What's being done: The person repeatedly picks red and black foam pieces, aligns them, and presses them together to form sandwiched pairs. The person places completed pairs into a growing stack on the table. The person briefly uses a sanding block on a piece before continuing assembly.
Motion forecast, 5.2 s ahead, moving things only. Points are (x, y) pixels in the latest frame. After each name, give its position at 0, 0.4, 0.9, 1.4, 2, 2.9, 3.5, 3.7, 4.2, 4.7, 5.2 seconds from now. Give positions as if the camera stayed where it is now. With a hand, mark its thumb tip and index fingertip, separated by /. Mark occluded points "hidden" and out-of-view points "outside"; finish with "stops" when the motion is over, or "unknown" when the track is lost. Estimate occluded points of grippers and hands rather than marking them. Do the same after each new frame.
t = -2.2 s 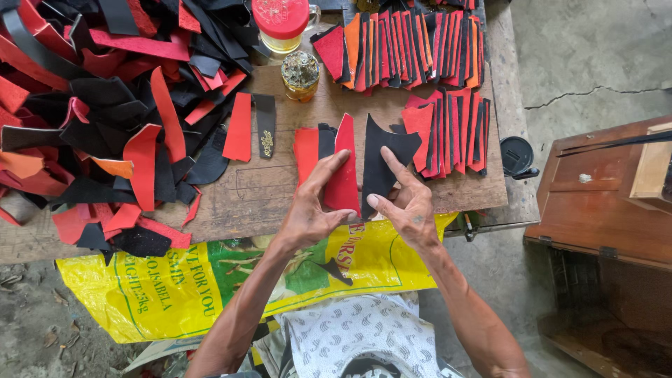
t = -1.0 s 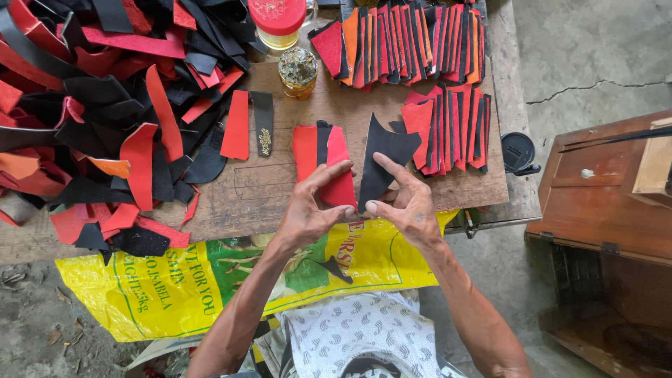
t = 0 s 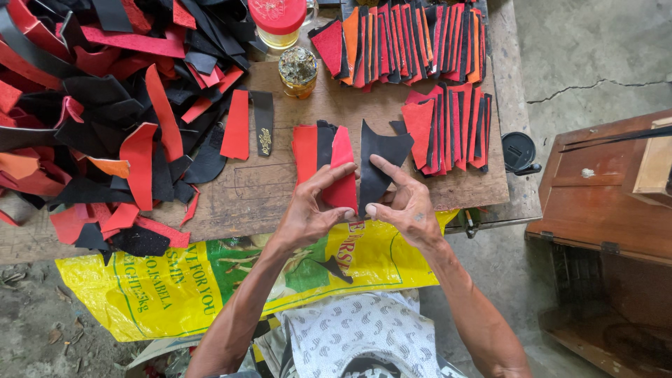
left hand: (356, 218)/(356, 166) (353, 213)/(353, 164) (353, 211)/(350, 159) (351, 214)/(346, 159) (349, 205)/(342, 162) (354, 199)/(345, 163) (355, 203)/(347, 167) (354, 203)/(346, 167) (359, 204)/(348, 168) (354, 198)/(349, 170) (355, 202)/(352, 175)
right hand: (369, 211)/(374, 159) (368, 209)/(374, 161) (368, 209)/(372, 161) (365, 212)/(371, 163) (363, 213)/(366, 168) (370, 210)/(375, 169) (368, 213)/(374, 171) (368, 212)/(375, 172) (368, 213)/(371, 175) (365, 209)/(371, 179) (366, 209)/(368, 183)

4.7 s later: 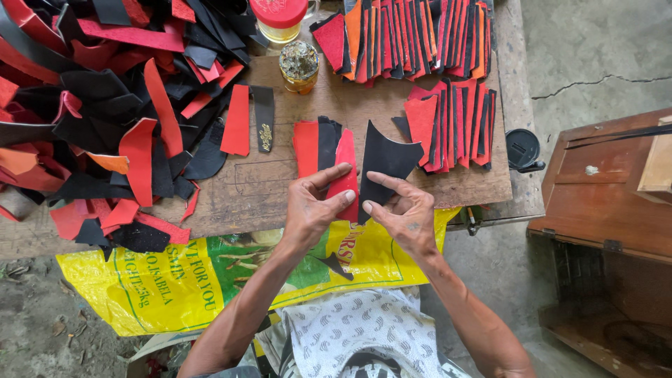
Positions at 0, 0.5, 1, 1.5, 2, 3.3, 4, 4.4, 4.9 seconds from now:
crimson tapered foam piece: (344, 181) (347, 185) (348, 191) stops
black pointed curved foam piece: (385, 166) (381, 170) (381, 180) (381, 181) (381, 183) (377, 184) (377, 187) (377, 187) (374, 194)
right hand: (366, 205)/(371, 175) (367, 206)/(368, 180) (368, 208)/(366, 181) (368, 209)/(367, 186) (367, 209)/(366, 186) (365, 207)/(365, 183) (362, 209)/(365, 183) (364, 204)/(366, 182) (361, 208)/(360, 189)

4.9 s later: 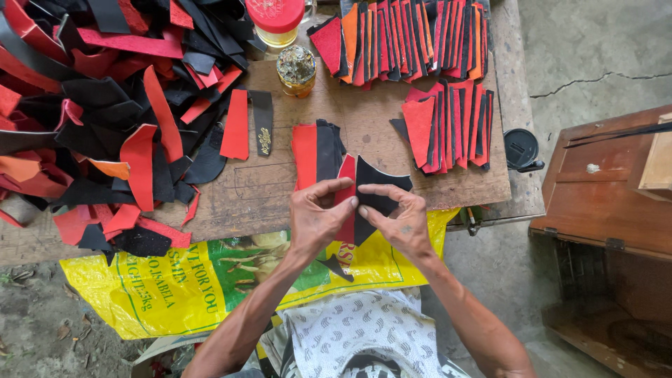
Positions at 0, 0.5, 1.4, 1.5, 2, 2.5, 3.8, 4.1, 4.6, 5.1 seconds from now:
crimson tapered foam piece: (345, 196) (340, 216) (335, 233) (336, 232) (336, 236) (335, 240) (335, 235) (338, 232) (334, 224) (332, 216)
black pointed curved foam piece: (375, 195) (365, 217) (364, 229) (364, 228) (363, 232) (361, 236) (359, 230) (359, 226) (359, 221) (359, 207)
left hand: (354, 201)/(350, 181) (344, 209)/(351, 188) (345, 209)/(349, 189) (345, 208)/(346, 188) (344, 211)/(344, 193) (334, 205)/(332, 195) (340, 197)/(329, 185) (343, 196)/(333, 189) (339, 200)/(330, 187) (336, 195)/(322, 182)
right hand: (362, 210)/(361, 191) (362, 204)/(362, 173) (358, 212)/(358, 186) (357, 209)/(358, 184) (353, 210)/(355, 186) (351, 205)/(354, 187) (353, 197)/(361, 166) (353, 196)/(361, 164) (353, 205)/(355, 168) (359, 197)/(363, 154)

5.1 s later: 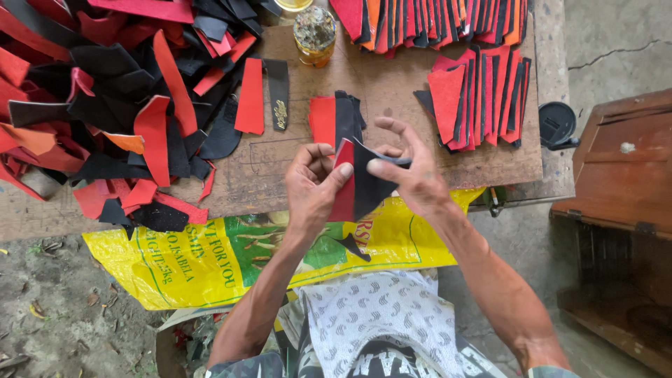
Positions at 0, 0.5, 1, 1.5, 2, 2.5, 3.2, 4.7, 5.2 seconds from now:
crimson tapered foam piece: (343, 189) (347, 190) (345, 184) (343, 178) (345, 166) (344, 163) (338, 158) (332, 167) (341, 166)
black pointed curved foam piece: (372, 181) (375, 177) (376, 166) (372, 159) (376, 158) (376, 155) (364, 148) (361, 153) (367, 159)
left hand: (348, 167)/(334, 154) (352, 169)/(343, 149) (351, 165)/(346, 148) (348, 158)/(343, 141) (355, 171)/(346, 142) (362, 170)/(356, 147) (358, 175)/(349, 156) (345, 151)/(330, 125) (355, 160)/(343, 136)
right hand: (372, 169)/(378, 124) (361, 174)/(355, 158) (363, 173)/(354, 153) (370, 171)/(360, 164) (366, 171)/(363, 167) (368, 181)/(360, 168) (365, 180)/(363, 169) (363, 211)/(354, 194) (357, 191)/(354, 177)

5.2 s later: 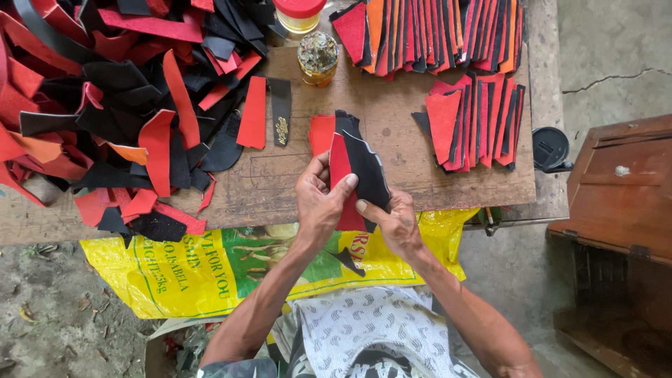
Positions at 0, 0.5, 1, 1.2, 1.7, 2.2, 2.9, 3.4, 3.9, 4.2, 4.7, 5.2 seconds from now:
crimson tapered foam piece: (342, 181) (336, 171) (331, 163) (335, 162) (347, 156) stops
black pointed curved foam piece: (368, 174) (364, 164) (350, 147) (350, 144) (356, 140) stops
orange-red tapered foam piece: (443, 122) (443, 122) (443, 122) (443, 122) (443, 122) (443, 122) (406, 111) (402, 156) (362, 185) (368, 183) (366, 181) (369, 174)
black notched foam piece: (421, 121) (421, 121) (421, 121) (421, 121) (421, 121) (421, 121) (421, 117) (402, 185) (446, 172) (418, 168) (391, 178) (399, 172)
left hand: (356, 175)/(345, 151) (345, 167)/(321, 138) (335, 154)/(310, 121) (336, 163)/(314, 127) (393, 177)/(397, 160) (448, 167)/(446, 144) (399, 98)/(420, 78) (391, 165)/(389, 142) (351, 158)/(358, 159) (376, 177)/(376, 165) (378, 170)/(376, 164) (363, 178)/(362, 154)
right hand: (357, 205)/(354, 191) (352, 199)/(349, 198) (362, 167)/(362, 138) (363, 168)/(360, 141) (457, 152)/(460, 130) (463, 160)/(475, 127) (466, 155)/(454, 144) (409, 188)/(416, 171) (442, 187)/(467, 169) (436, 178)/(450, 171) (388, 215)/(399, 195) (391, 199)/(388, 167)

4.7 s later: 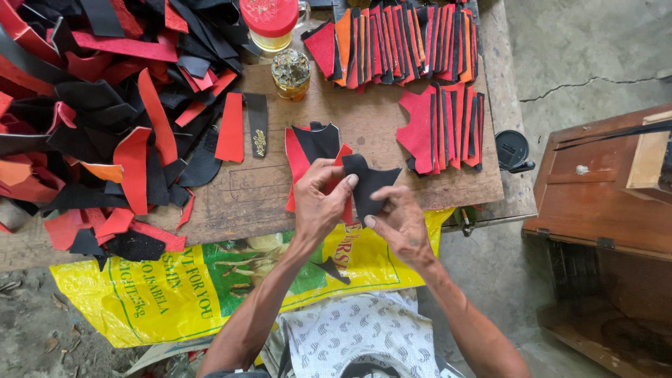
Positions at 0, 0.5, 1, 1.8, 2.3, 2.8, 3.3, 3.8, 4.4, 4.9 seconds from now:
orange-red tapered foam piece: (343, 187) (345, 180) (314, 173) (349, 183) (355, 186) (349, 177) (350, 178) stops
black notched foam piece: (369, 184) (376, 178) (387, 181) (380, 176) (380, 176) (377, 180) (380, 177) stops
left hand: (354, 175)/(352, 171) (341, 185)/(339, 162) (306, 170)/(314, 158) (354, 203)/(354, 166) (357, 207)/(358, 169) (354, 198)/(351, 158) (354, 201)/(355, 160) (357, 205)/(357, 165) (361, 208)/(356, 163) (362, 208)/(357, 162)
right hand: (368, 219)/(376, 199) (369, 204)/(365, 174) (388, 207)/(383, 164) (382, 204)/(378, 151) (386, 204)/(384, 149) (382, 212)/(377, 156) (379, 208)/(381, 150) (383, 202)/(384, 143) (383, 201)/(383, 143) (381, 209)/(398, 141)

